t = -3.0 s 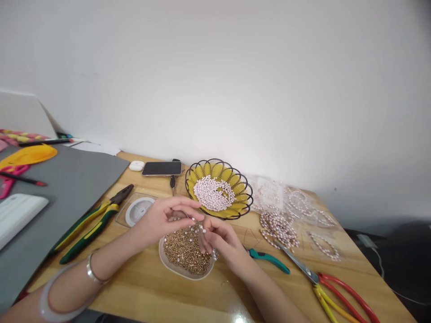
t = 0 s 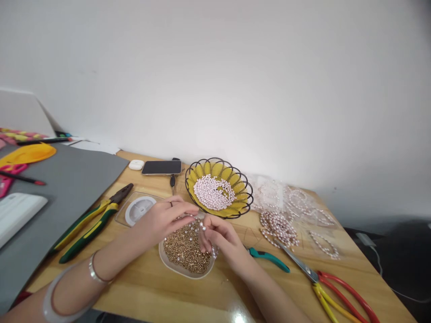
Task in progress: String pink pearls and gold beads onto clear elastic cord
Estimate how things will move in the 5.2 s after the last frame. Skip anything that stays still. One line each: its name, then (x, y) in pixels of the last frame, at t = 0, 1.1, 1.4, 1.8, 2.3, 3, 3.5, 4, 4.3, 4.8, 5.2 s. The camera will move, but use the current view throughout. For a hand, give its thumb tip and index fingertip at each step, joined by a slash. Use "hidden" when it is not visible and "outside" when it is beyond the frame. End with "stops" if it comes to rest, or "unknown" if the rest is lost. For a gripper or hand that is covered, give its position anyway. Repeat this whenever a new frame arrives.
left hand: (192, 216)/(198, 212) (185, 220)/(186, 221) (193, 218)/(191, 219) (196, 219)/(191, 220) (196, 221)/(191, 222) (196, 226)/(190, 224) (198, 229)/(197, 231) (198, 233)/(198, 218) (189, 209)/(191, 207) (190, 218)/(194, 223) (191, 221)/(192, 226)
right hand: (204, 229)/(209, 241) (205, 226)/(211, 237) (205, 227)/(211, 238) (201, 232)/(211, 242) (200, 235)/(210, 243) (199, 234)/(210, 244) (199, 232)/(208, 244) (199, 230)/(202, 240) (206, 224)/(205, 233) (196, 236)/(200, 242) (195, 236)/(199, 242)

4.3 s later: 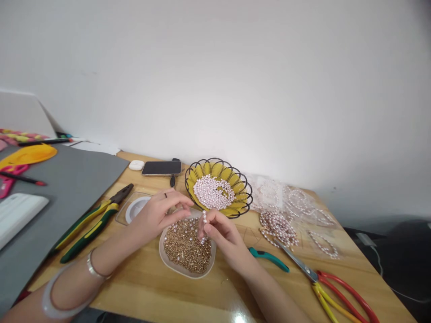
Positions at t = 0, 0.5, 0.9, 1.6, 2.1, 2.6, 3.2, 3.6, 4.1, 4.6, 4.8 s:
pink pearl and gold bead strand on clear cord: (205, 223) (197, 233) (197, 233) (200, 229) (202, 226) (201, 228) (202, 227) (205, 238) stops
left hand: (189, 209)/(191, 207) (190, 218)/(194, 223) (191, 221)/(192, 226) (186, 207)/(186, 212) (182, 212)/(180, 220) (183, 214)/(185, 218) (187, 204)/(182, 220) (192, 220)/(192, 222) (191, 221)/(196, 222) (192, 222)/(193, 225) (193, 225)/(195, 228)
right hand: (205, 224)/(204, 233) (196, 235)/(200, 242) (195, 236)/(199, 242) (201, 229)/(202, 237) (203, 227)/(203, 235) (200, 228)/(203, 236) (202, 228)/(204, 236) (204, 241)/(210, 248) stops

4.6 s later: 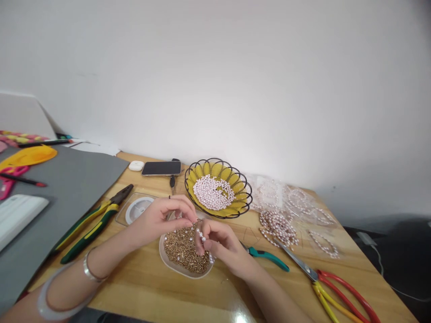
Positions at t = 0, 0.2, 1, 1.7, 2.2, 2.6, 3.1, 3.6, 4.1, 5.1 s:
pink pearl and gold bead strand on clear cord: (203, 239) (203, 239) (205, 230) (207, 230) (207, 235) (205, 234) (205, 233) (208, 224) stops
left hand: (191, 222)/(193, 225) (193, 225)/(194, 228) (177, 217)/(181, 219) (190, 216)/(191, 220) (190, 218)/(194, 221) (189, 219)/(195, 221) (193, 225)/(202, 223) (186, 230)/(185, 232) (189, 240)/(193, 240) (187, 231)/(191, 234)
right hand: (202, 240)/(209, 248) (203, 240)/(209, 249) (205, 232)/(208, 241) (206, 230)/(209, 241) (206, 234)/(213, 246) (204, 232)/(211, 245) (203, 232)/(209, 245) (209, 226)/(208, 237) stops

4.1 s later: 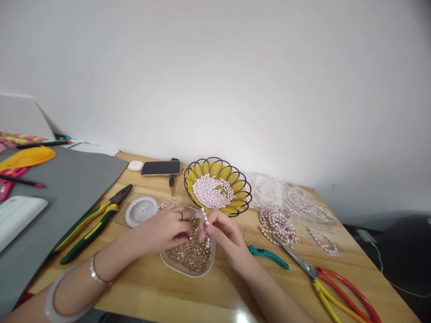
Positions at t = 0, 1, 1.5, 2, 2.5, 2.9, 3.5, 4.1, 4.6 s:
pink pearl and gold bead strand on clear cord: (207, 223) (207, 223) (208, 231) (205, 234) stops
left hand: (189, 240)/(193, 239) (186, 231)/(191, 233) (188, 213)/(180, 210) (190, 219)/(188, 214) (191, 222)/(188, 218) (189, 223)/(187, 218) (191, 222)/(188, 218) (193, 228)/(190, 222) (187, 221)/(185, 231)
right hand: (208, 225)/(208, 236) (208, 224)/(207, 236) (209, 230)/(214, 243) (205, 233)/(212, 245) stops

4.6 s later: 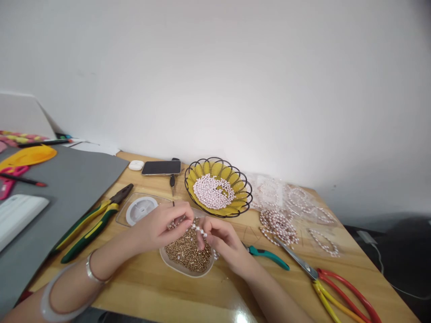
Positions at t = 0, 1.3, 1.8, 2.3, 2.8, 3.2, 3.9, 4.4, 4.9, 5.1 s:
pink pearl and gold bead strand on clear cord: (205, 235) (198, 230) (195, 241) (195, 239) (194, 240) (196, 240) (207, 230) (205, 230) (206, 250) (210, 255)
left hand: (188, 221)/(185, 231) (185, 212)/(187, 223) (193, 222)/(192, 234) (195, 225)/(192, 236) (190, 217)/(189, 229) (188, 215)/(191, 221) (187, 219)/(185, 224) (193, 231)/(197, 230) (191, 219)/(192, 221) (192, 219)/(193, 220)
right hand: (204, 233)/(212, 245) (199, 229)/(203, 236) (196, 232)/(194, 237) (192, 235)/(196, 242) (192, 235)/(195, 240) (195, 230)/(199, 237) (210, 216)/(212, 226) (209, 217)/(211, 228) (199, 230)/(208, 240) (199, 237)/(209, 243)

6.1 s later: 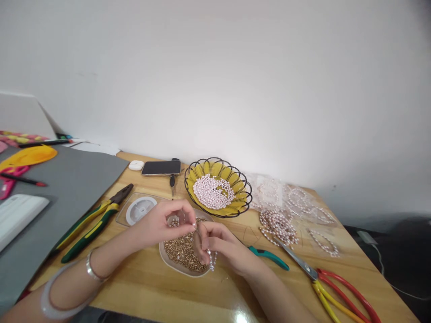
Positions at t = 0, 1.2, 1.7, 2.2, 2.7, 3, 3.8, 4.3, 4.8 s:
pink pearl and gold bead strand on clear cord: (211, 259) (198, 249) (196, 247) (204, 233) (204, 234) (203, 235) (205, 237) (208, 255) (207, 259)
left hand: (191, 226)/(192, 226) (193, 230)/(193, 232) (191, 220)/(190, 226) (184, 214)/(183, 218) (184, 214)/(184, 218) (184, 214)/(183, 217) (186, 204)/(179, 219) (192, 223)/(192, 225) (191, 223)/(192, 224)
right hand: (198, 245)/(209, 248) (194, 238)/(199, 244) (192, 237)/(197, 242) (207, 220)/(210, 229) (206, 221)/(209, 231) (205, 221)/(210, 230) (205, 223)/(209, 233) (200, 241)/(211, 246) (198, 247)/(210, 250)

